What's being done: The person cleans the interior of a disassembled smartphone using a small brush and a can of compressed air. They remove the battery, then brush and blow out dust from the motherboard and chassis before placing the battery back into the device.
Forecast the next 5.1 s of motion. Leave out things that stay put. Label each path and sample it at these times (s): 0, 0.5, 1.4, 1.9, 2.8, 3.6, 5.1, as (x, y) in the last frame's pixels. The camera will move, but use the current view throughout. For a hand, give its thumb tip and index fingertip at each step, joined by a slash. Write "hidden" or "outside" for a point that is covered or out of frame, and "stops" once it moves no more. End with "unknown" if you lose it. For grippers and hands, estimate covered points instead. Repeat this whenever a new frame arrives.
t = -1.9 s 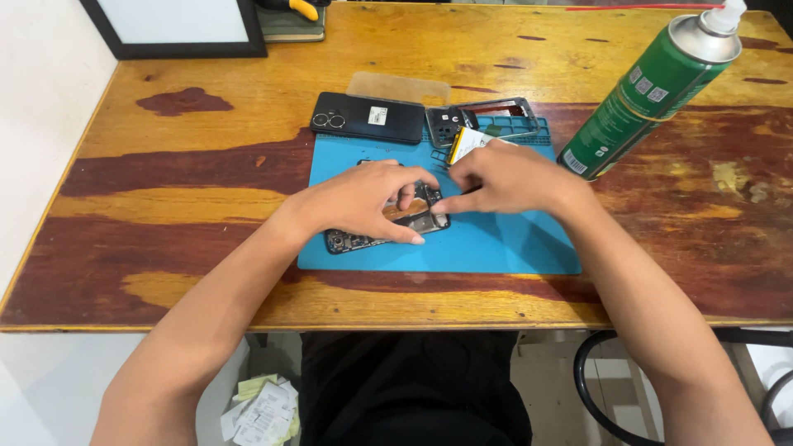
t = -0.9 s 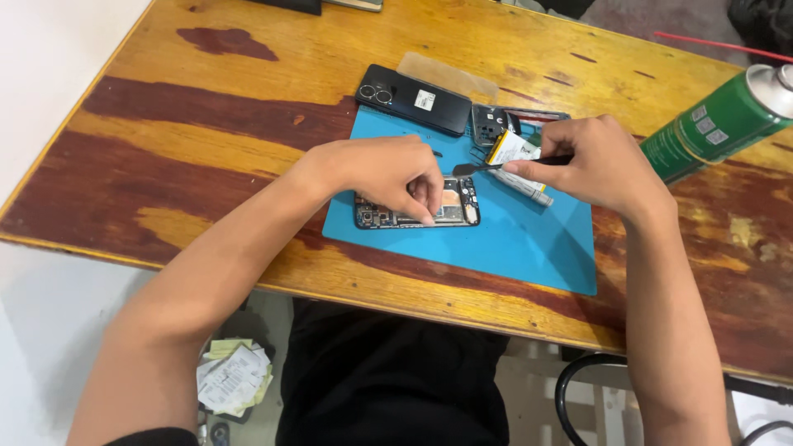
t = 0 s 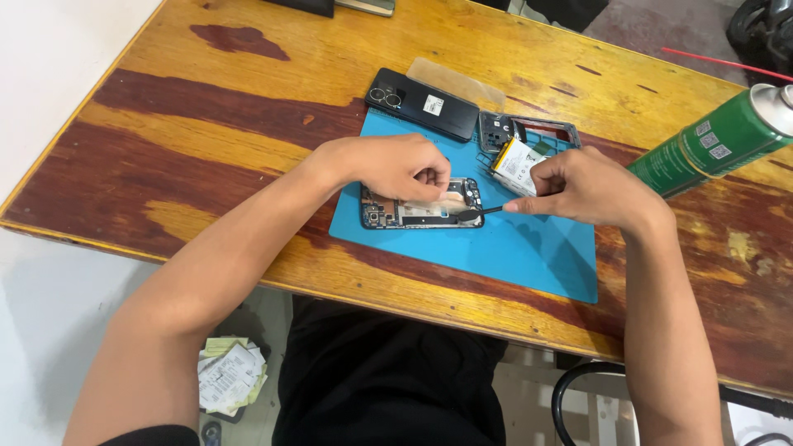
left hand: (436, 198)/(430, 198) (436, 194)/(428, 195) (449, 213)/(456, 199) (453, 205)/(440, 200) (450, 197)/(439, 191) (449, 196)/(438, 189) (450, 190)/(440, 185)
right hand: (515, 215)/(566, 209) (517, 212)/(564, 211) (511, 215)/(559, 212) (511, 217)/(557, 214) (505, 210)/(549, 211) (505, 208)/(548, 210) (504, 204)/(541, 199)

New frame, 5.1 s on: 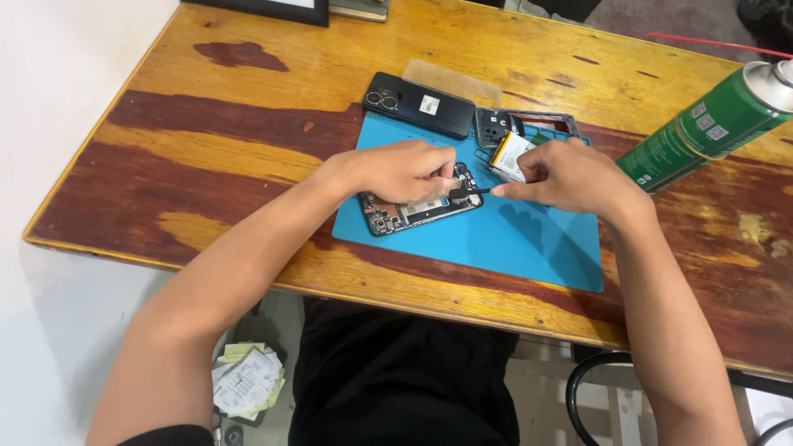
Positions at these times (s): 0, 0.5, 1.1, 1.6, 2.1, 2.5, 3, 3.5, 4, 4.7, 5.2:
small black brush: (493, 190) (504, 192) (483, 195) (491, 195) (481, 195) (464, 206) (471, 201) (479, 194) (473, 195) (475, 196) (468, 198)
right hand: (503, 197)/(540, 191) (507, 199)/(548, 201) (492, 205)/(541, 201) (499, 202)/(547, 199) (489, 202)/(534, 198) (470, 212)/(520, 204) (480, 207)/(529, 202) (485, 200)/(527, 200) (480, 199)/(528, 201) (482, 200)/(523, 203) (474, 204)/(518, 203)

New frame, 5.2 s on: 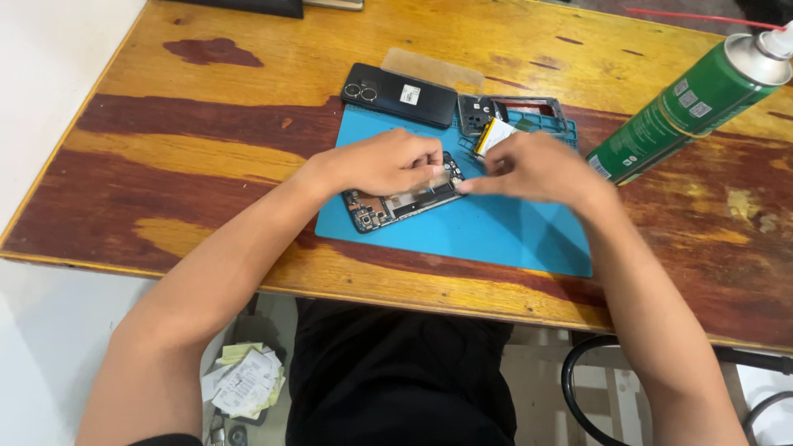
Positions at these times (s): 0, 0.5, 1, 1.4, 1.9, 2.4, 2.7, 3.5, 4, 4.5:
small black brush: (457, 187) (456, 189) (450, 195) (476, 187) (463, 189) (498, 142) (497, 139) (500, 147) (481, 188) (486, 173)
left hand: (441, 172)/(431, 174) (439, 174)/(429, 176) (442, 176)/(431, 177) (440, 177)/(431, 175) (438, 181)/(426, 177) (434, 162)/(435, 172) (438, 192)/(445, 178) (420, 207)/(441, 199) (416, 212)/(410, 158) (408, 176)/(408, 167)
right hand: (464, 193)/(509, 190) (461, 193)/(518, 194) (455, 199)/(512, 196) (482, 191)/(522, 193) (468, 192)/(520, 190) (497, 146)/(545, 145) (497, 144)/(544, 143) (500, 152)/(546, 151) (487, 196)/(534, 186) (488, 177)/(532, 181)

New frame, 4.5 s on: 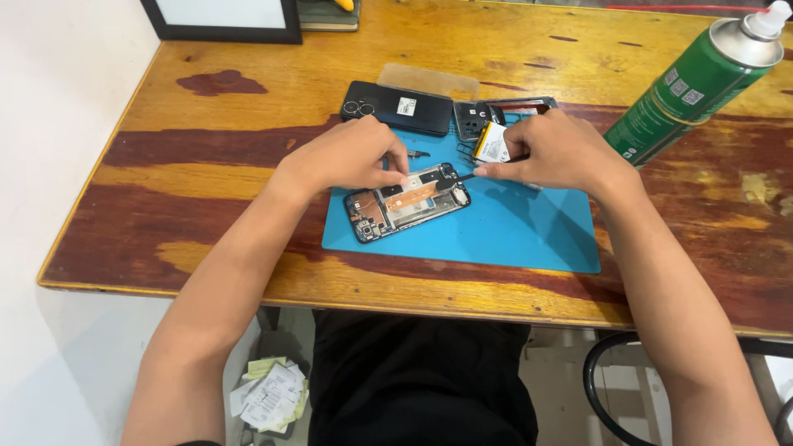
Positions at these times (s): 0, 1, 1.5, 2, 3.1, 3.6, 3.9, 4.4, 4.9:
opened smartphone chassis: (406, 202) (417, 237) (423, 229) (422, 220) (400, 197) (394, 195) (392, 195) (385, 196) (386, 197)
small black brush: (481, 173) (461, 214) (454, 182) (445, 210) (449, 192) (460, 193) (442, 236) (437, 241) (423, 247)
left hand: (404, 182)/(404, 173) (429, 183)/(424, 168) (387, 242)/(421, 169) (413, 251)/(413, 147) (389, 258)/(434, 154) (410, 220)/(424, 207) (409, 218)/(414, 212) stops
right hand: (483, 177)/(528, 177) (476, 240)/(485, 228) (467, 191)/(446, 178) (463, 210)/(429, 180) (463, 174)/(471, 157) (473, 198)/(462, 190) (466, 240)/(427, 219) (459, 239)/(421, 212) (447, 238)/(418, 217)

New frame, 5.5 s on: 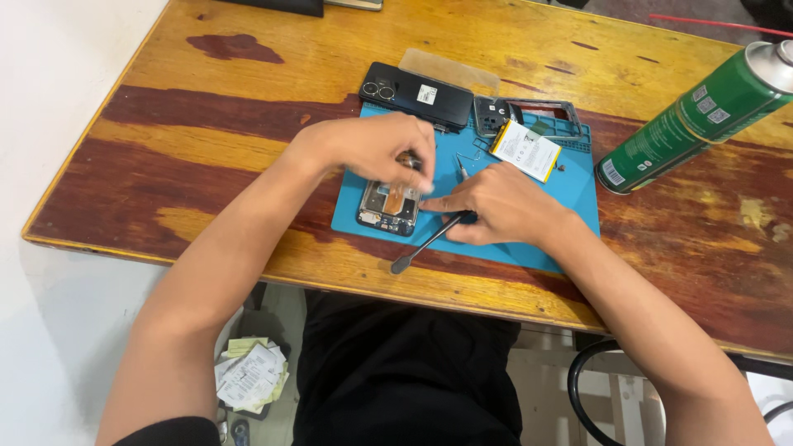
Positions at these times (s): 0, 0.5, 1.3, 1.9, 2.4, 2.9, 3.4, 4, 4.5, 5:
left hand: (426, 197)/(426, 186) (425, 194)/(399, 198) (414, 192)/(403, 199) (404, 197)/(401, 198) (404, 209)/(392, 212) (405, 214)/(396, 214) (403, 209)/(392, 210) (406, 208)/(397, 213) (421, 215)/(403, 216) (409, 213)/(397, 212)

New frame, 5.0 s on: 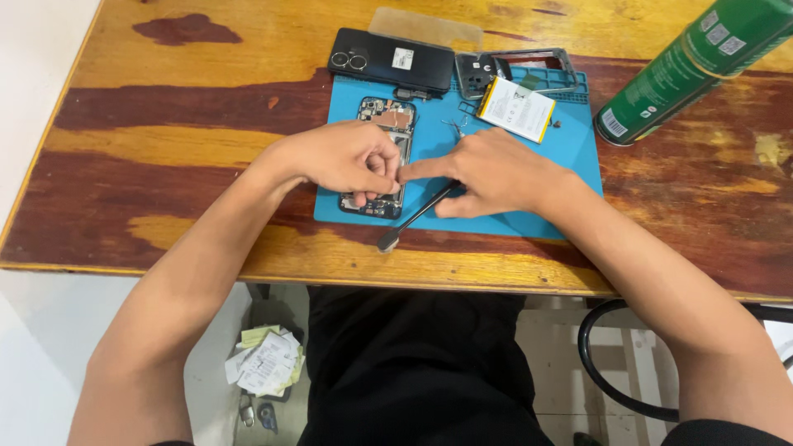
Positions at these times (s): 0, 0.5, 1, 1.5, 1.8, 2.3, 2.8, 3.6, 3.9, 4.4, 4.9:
opened smartphone chassis: (377, 159) (379, 156) (379, 155) (383, 156) (383, 153) (392, 153) (428, 183) stops
small black brush: (419, 214) (421, 213) (420, 212) (423, 210) (428, 195) (467, 157) (402, 233) (389, 256) (392, 243) (388, 251) (382, 247)
left hand: (394, 192)/(382, 192) (393, 189)/(384, 190) (392, 187)/(381, 187) (400, 187)/(389, 188) (397, 178)/(378, 178) (415, 213)/(373, 81) (396, 235)/(439, 116) (380, 240)/(395, 167) stops
right hand: (441, 212)/(404, 174) (444, 212)/(405, 172) (442, 211)/(405, 171) (443, 206)/(415, 176) (448, 193)/(445, 173) (492, 158)/(498, 142) (413, 222)/(399, 202) (406, 213)/(414, 198) (421, 214)/(408, 203) (416, 219)/(409, 205) (411, 212)/(409, 200)

